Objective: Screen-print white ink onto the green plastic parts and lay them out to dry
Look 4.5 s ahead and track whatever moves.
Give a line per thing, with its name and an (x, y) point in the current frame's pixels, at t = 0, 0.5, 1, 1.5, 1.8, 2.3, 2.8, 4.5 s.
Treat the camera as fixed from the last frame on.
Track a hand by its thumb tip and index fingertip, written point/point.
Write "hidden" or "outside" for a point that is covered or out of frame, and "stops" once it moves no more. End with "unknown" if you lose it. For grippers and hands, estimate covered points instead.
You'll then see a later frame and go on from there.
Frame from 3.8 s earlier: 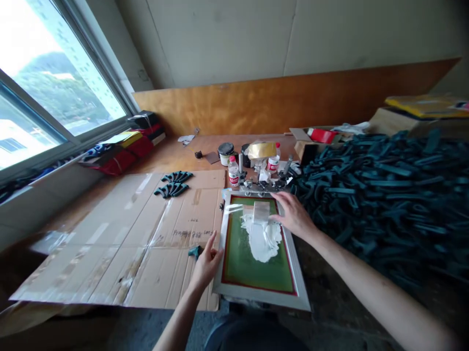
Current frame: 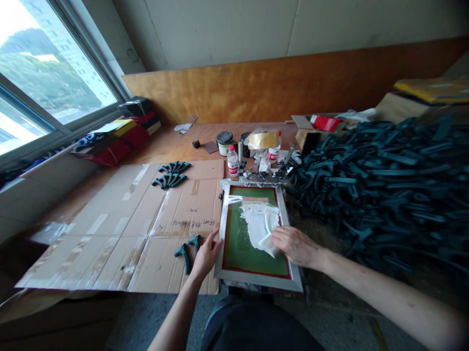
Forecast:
screen-printing frame with green mesh: (256, 236) (256, 236) (274, 175) (275, 165) (275, 165) (275, 165) (266, 228) (278, 166)
small squeegee: (270, 243) (269, 223) hidden hidden hidden hidden (267, 189) (267, 189)
green plastic handle part: hidden hidden (269, 233) (234, 244) (169, 273) hidden hidden hidden
left hand: (220, 240)/(218, 232) (220, 238)/(218, 230) (203, 169)/(217, 174) (233, 242)/(236, 247) (175, 263)/(180, 274) (195, 228)/(194, 241) (203, 213)/(216, 214) (204, 166)/(216, 170)
right hand: (280, 241)/(276, 245) (267, 228)/(260, 220) (281, 222)/(287, 223) (264, 247)/(263, 244) (335, 213)/(341, 210) (276, 233)/(265, 227) (299, 206)/(293, 202) (278, 223)/(284, 224)

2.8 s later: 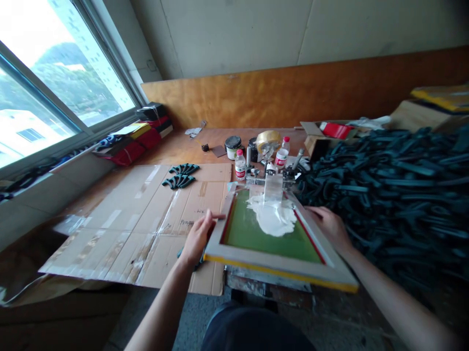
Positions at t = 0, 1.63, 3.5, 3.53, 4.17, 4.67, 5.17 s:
screen-printing frame with green mesh: (273, 229) (285, 169) (269, 236) (268, 237) (263, 237) (263, 237) (284, 167)
small squeegee: (273, 187) (273, 187) (273, 187) (273, 187) (276, 230) (272, 207) hidden
green plastic handle part: hidden (273, 235) (180, 257) stops
left hand: (212, 212)/(224, 214) (215, 167)/(226, 172) (221, 222)/(225, 222) (223, 227)/(224, 224) (227, 240)/(225, 232) (228, 237)/(223, 227) (212, 166)/(225, 170)
right hand: (306, 212)/(300, 207) (284, 228)/(290, 229) (305, 217)/(297, 210) (300, 214)/(296, 205) (281, 240)/(277, 246) (270, 218)/(263, 204) (283, 229)/(289, 231)

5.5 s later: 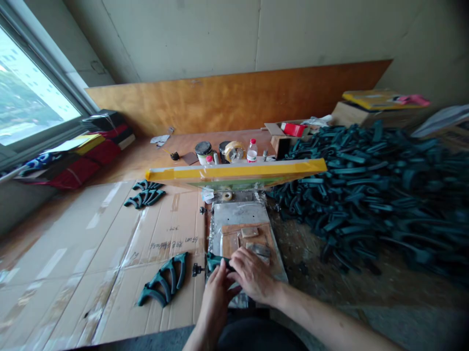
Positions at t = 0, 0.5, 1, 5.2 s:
green plastic handle part: (219, 261) (136, 321) (136, 312) hidden
left hand: (223, 260)/(232, 264) (141, 312)/(152, 318) (165, 295)/(155, 293) unknown

